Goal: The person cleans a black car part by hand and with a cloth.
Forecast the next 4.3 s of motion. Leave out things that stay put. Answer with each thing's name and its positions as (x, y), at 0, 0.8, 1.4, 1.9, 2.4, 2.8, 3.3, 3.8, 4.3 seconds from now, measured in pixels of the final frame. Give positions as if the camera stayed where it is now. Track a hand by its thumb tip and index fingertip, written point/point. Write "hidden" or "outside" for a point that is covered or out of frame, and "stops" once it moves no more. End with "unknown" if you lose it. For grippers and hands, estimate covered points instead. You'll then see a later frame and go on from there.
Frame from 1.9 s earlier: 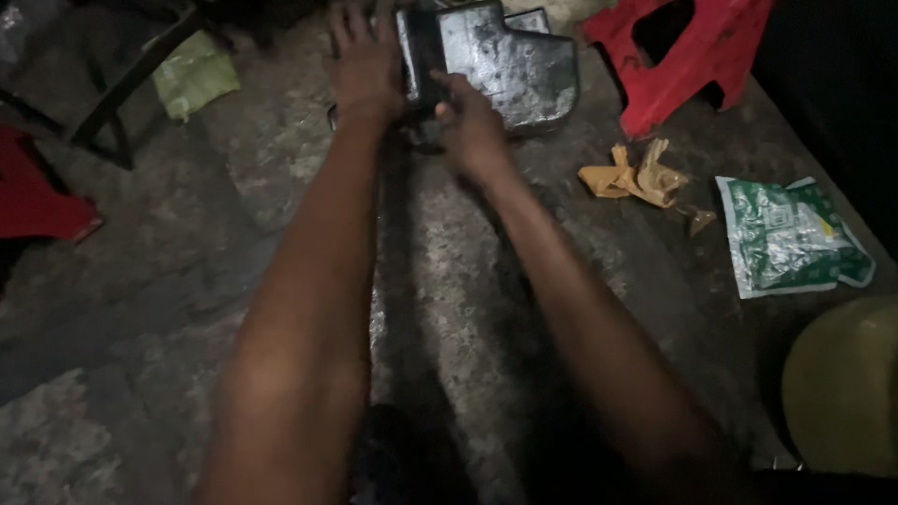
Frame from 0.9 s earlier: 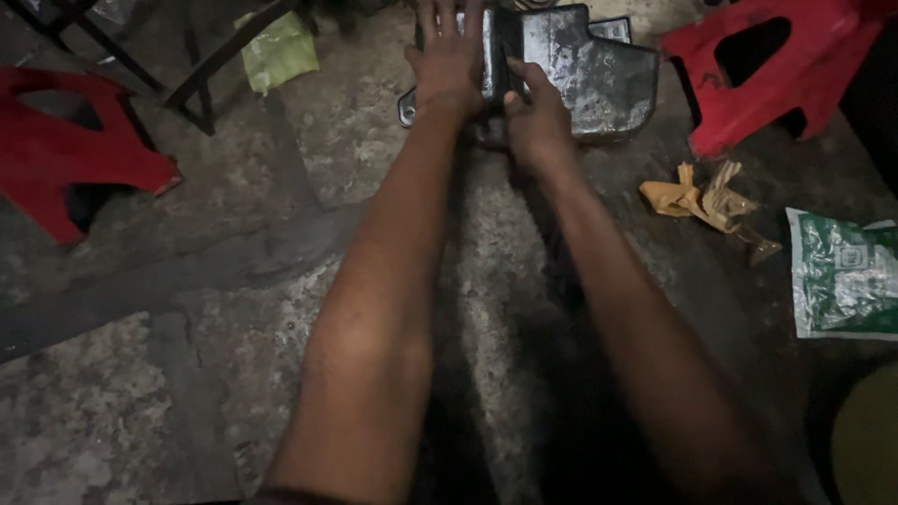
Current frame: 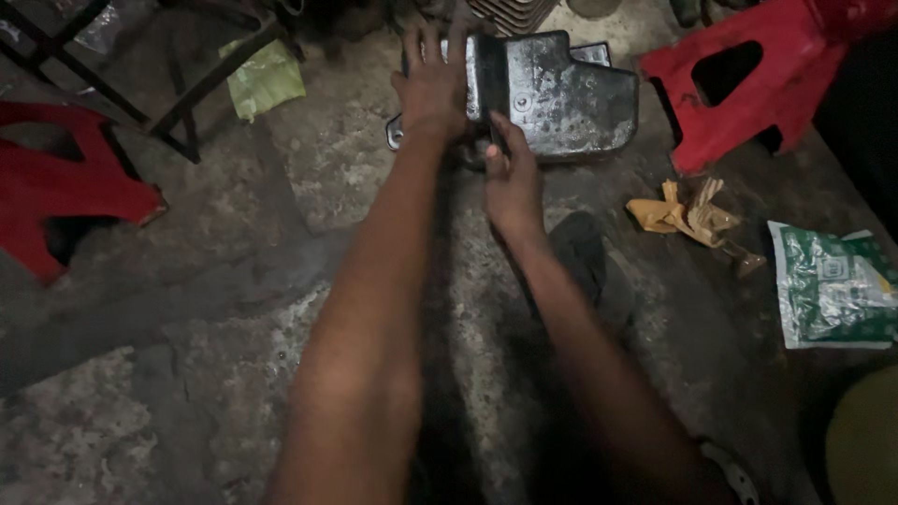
black plastic car part: (522, 95) (517, 98) (519, 89) (490, 137) (486, 140) (489, 138) (388, 171) (351, 193) (330, 176)
small folded grey scrubbing strip: (497, 137) (503, 117) (506, 120) (479, 154) (462, 163) (476, 155) (387, 181) (340, 221) (314, 219)
left hand: (460, 114)/(459, 12) (469, 123)/(457, 21) (463, 104)/(458, 15) (419, 180)/(415, 68) (420, 180)/(409, 73) (421, 177)/(411, 76) (325, 230)/(290, 128) (292, 245)/(230, 155) (279, 245)/(224, 151)
right hand: (489, 145)/(492, 115) (498, 124)/(502, 95) (501, 131)/(502, 99) (473, 158)/(468, 131) (461, 172)/(454, 151) (466, 160)/(464, 140) (375, 185)/(373, 172) (326, 231)/(323, 212) (309, 242)/(308, 207)

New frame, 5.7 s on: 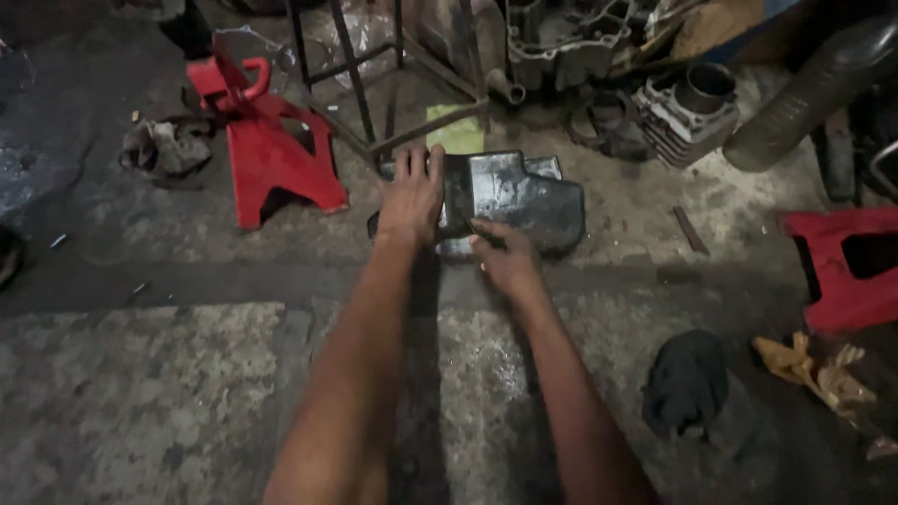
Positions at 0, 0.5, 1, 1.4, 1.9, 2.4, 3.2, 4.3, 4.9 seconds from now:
small folded grey scrubbing strip: (485, 236) (470, 236) (468, 224) (480, 208) (477, 238) (475, 215) (462, 228) (456, 224) (475, 206)
left hand: (424, 223)/(431, 149) (427, 203)/(427, 138) (420, 209)/(427, 138) (435, 214)/(436, 139) (428, 193)/(440, 128) (432, 199)/(441, 136) (429, 200)/(438, 136) (435, 206)/(442, 134) (438, 194)/(444, 136)
right hand: (471, 240)/(471, 223) (460, 241)/(464, 224) (461, 227)/(464, 209) (469, 206)/(474, 189) (468, 239)/(466, 217) (465, 213)/(469, 190) (458, 236)/(463, 212) (463, 237)/(467, 218) (464, 204)/(469, 184)

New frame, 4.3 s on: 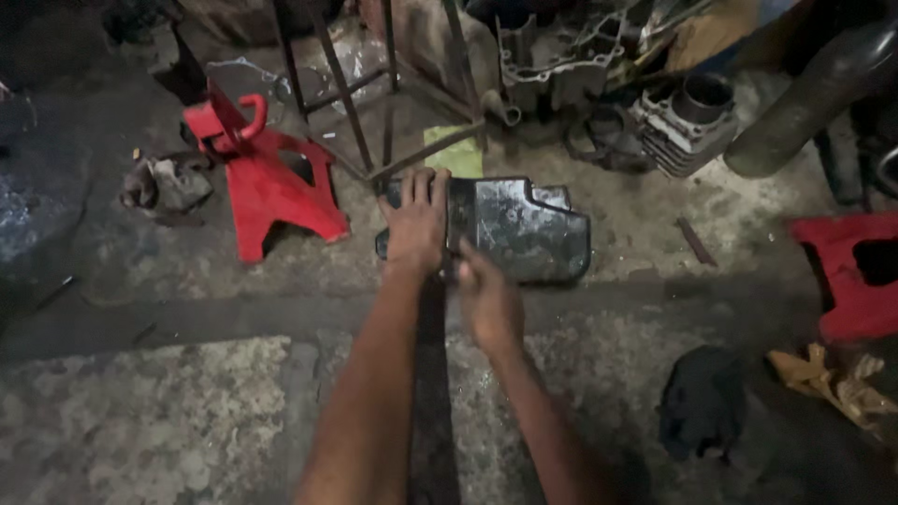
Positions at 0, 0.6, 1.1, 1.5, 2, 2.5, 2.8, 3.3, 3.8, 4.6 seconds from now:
small folded grey scrubbing strip: (459, 257) (476, 237) (473, 235) (475, 231) (471, 223) (471, 233) (475, 246) (478, 227) stops
right hand: (466, 269)/(469, 250) (466, 236)/(469, 216) (461, 235)/(466, 214) (464, 229)/(468, 208) (464, 225)/(470, 206) (464, 234)/(468, 213) (466, 246)/(474, 227) (472, 231)/(478, 210) stops

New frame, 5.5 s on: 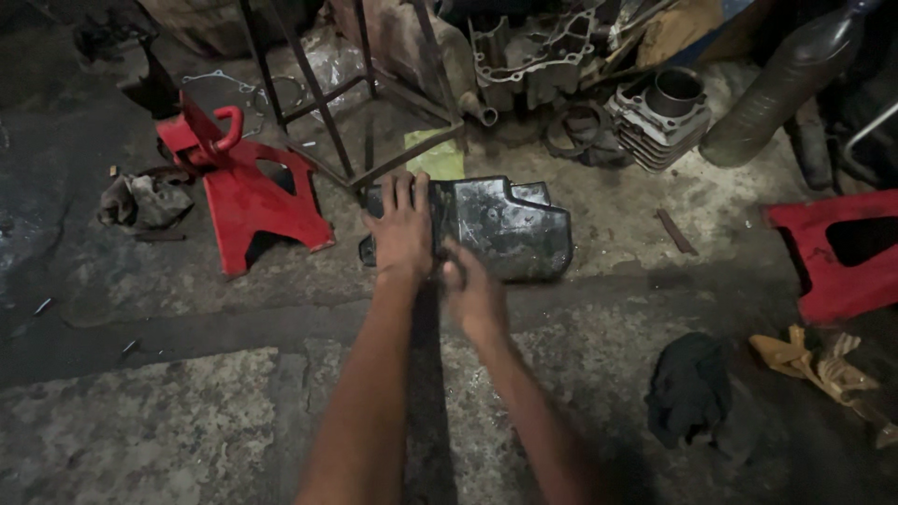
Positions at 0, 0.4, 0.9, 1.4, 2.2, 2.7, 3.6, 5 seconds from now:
small folded grey scrubbing strip: (449, 260) (444, 261) (442, 272) (469, 278) (466, 217) (470, 215) (488, 198) (483, 215)
left hand: (434, 249)/(418, 175) (434, 255)/(419, 175) (426, 246)/(420, 178) (417, 241)/(420, 176) (417, 245)/(418, 176) (417, 248)/(421, 180) (414, 252)/(419, 179) (418, 243)/(423, 180)
right hand: (446, 263)/(452, 240) (445, 263)/(448, 243) (441, 285)/(445, 262) (465, 287)/(470, 266) (462, 242)/(462, 213) (468, 239)/(470, 210) (482, 223)/(482, 193) (475, 244)/(481, 217)

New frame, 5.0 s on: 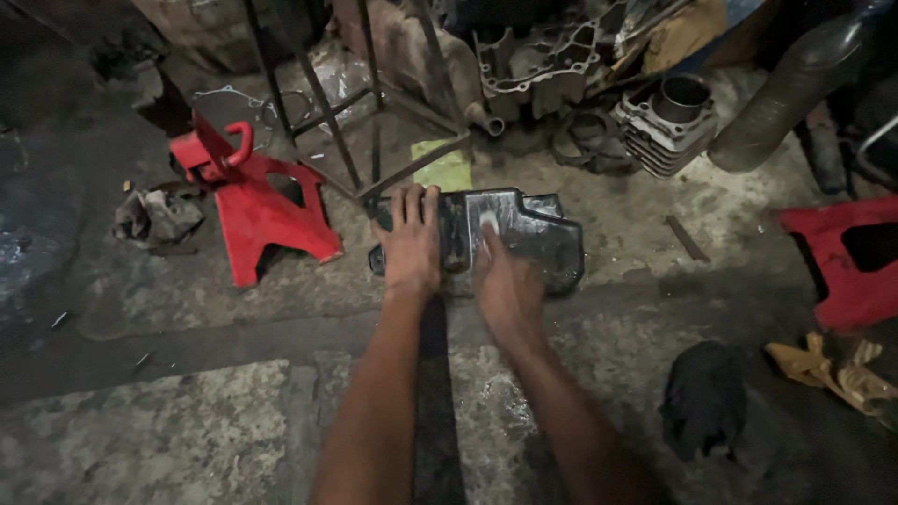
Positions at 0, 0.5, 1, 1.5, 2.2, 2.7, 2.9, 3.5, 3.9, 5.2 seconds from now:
small folded grey scrubbing strip: (490, 224) (496, 220) (489, 234) (494, 233) (478, 228) (477, 238) (477, 257) (480, 296) (517, 284) (484, 298)
left hand: (425, 252)/(429, 189) (425, 255)/(432, 188) (429, 262)/(431, 186) (428, 267)/(428, 190) (428, 256)/(427, 185) (424, 252)/(427, 187) (425, 261)/(426, 190) (427, 265)/(424, 185) (451, 274)/(415, 206) (464, 248)/(422, 218)
right hand: (482, 253)/(487, 226) (488, 249)/(493, 221) (480, 263)/(482, 227) (487, 264)/(490, 231) (474, 257)/(471, 226) (473, 265)/(469, 228) (468, 282)/(467, 248) (481, 316)/(478, 278) (508, 296)/(525, 271) (477, 297)/(483, 287)

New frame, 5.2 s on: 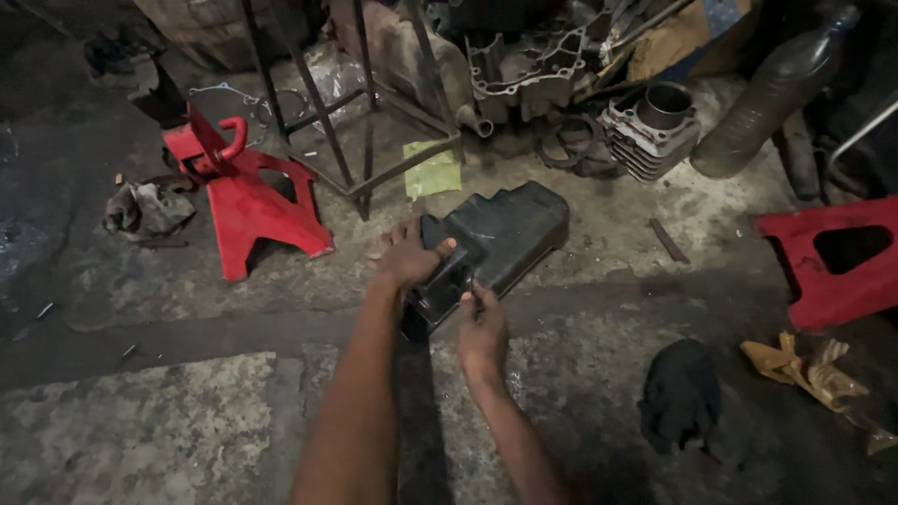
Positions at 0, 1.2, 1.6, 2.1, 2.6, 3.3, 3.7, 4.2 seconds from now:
small folded grey scrubbing strip: (474, 293) (481, 284) (473, 289) (480, 282) (468, 286) (482, 281) (478, 267) (490, 276)
right hand: (467, 292)/(473, 282) (473, 283)/(476, 274) (466, 288)/(471, 276) (473, 279)/(476, 269) (461, 285)/(469, 270) (480, 285)/(482, 275) (468, 267)/(472, 259) (480, 271)/(481, 262)

